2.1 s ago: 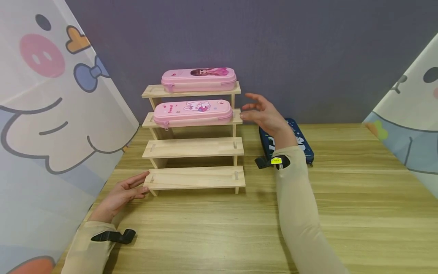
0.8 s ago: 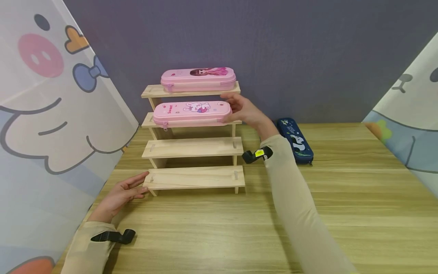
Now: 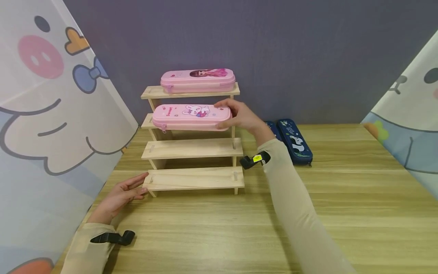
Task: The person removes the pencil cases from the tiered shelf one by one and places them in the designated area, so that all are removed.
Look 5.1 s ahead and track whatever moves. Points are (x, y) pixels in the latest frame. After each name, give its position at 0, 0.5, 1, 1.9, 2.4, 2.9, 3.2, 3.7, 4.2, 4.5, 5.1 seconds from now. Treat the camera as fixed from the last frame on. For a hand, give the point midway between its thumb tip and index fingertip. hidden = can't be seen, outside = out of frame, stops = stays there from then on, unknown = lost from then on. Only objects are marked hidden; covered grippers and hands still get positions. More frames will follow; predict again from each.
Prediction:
pink bunny pencil case: (192, 116) (199, 118) (207, 122) (226, 125) (238, 125) (255, 126) (265, 125) (277, 123) (288, 119) (293, 118) (300, 115)
right hand: (215, 115) (223, 118) (233, 122) (254, 128) (268, 131) (286, 133) (297, 134) (308, 136) (317, 134) (318, 133) (320, 130)

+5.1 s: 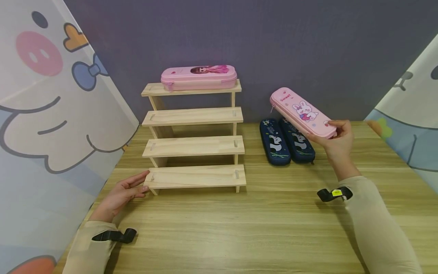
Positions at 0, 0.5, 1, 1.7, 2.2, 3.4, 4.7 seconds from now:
pink bunny pencil case: (302, 113) (312, 112) (318, 115) (323, 121) (323, 127) (320, 135) (320, 136)
right hand: (323, 128) (328, 127) (331, 127) (334, 132) (335, 136) (333, 143) (335, 147)

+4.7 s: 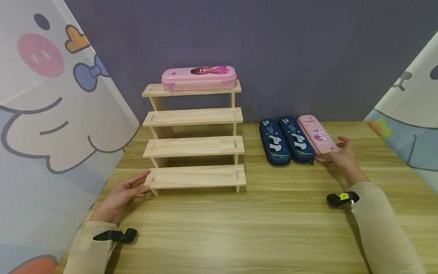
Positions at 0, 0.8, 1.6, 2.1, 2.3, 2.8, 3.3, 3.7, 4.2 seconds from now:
right hand: (335, 147) (346, 134) (329, 109) (304, 95) (294, 91) (273, 80) (250, 73) (235, 71) (226, 64)

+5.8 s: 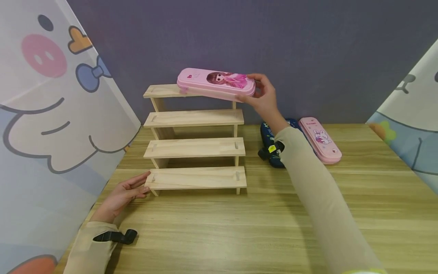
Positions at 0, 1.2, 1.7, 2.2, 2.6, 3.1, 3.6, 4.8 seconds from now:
pink pencil case with girl picture: (216, 83) (249, 95) (267, 99) (284, 100) (292, 100) (300, 105) (308, 110) (329, 116)
right hand: (242, 83) (275, 107) (293, 115) (310, 119) (317, 120) (322, 123) (327, 128) (345, 132)

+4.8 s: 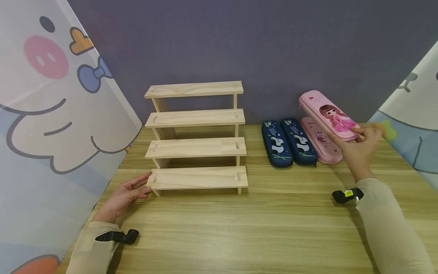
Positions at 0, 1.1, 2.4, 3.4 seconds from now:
pink pencil case with girl picture: (330, 116) (346, 121) (350, 129) (347, 136)
right hand: (346, 131) (361, 135) (366, 138) (361, 144)

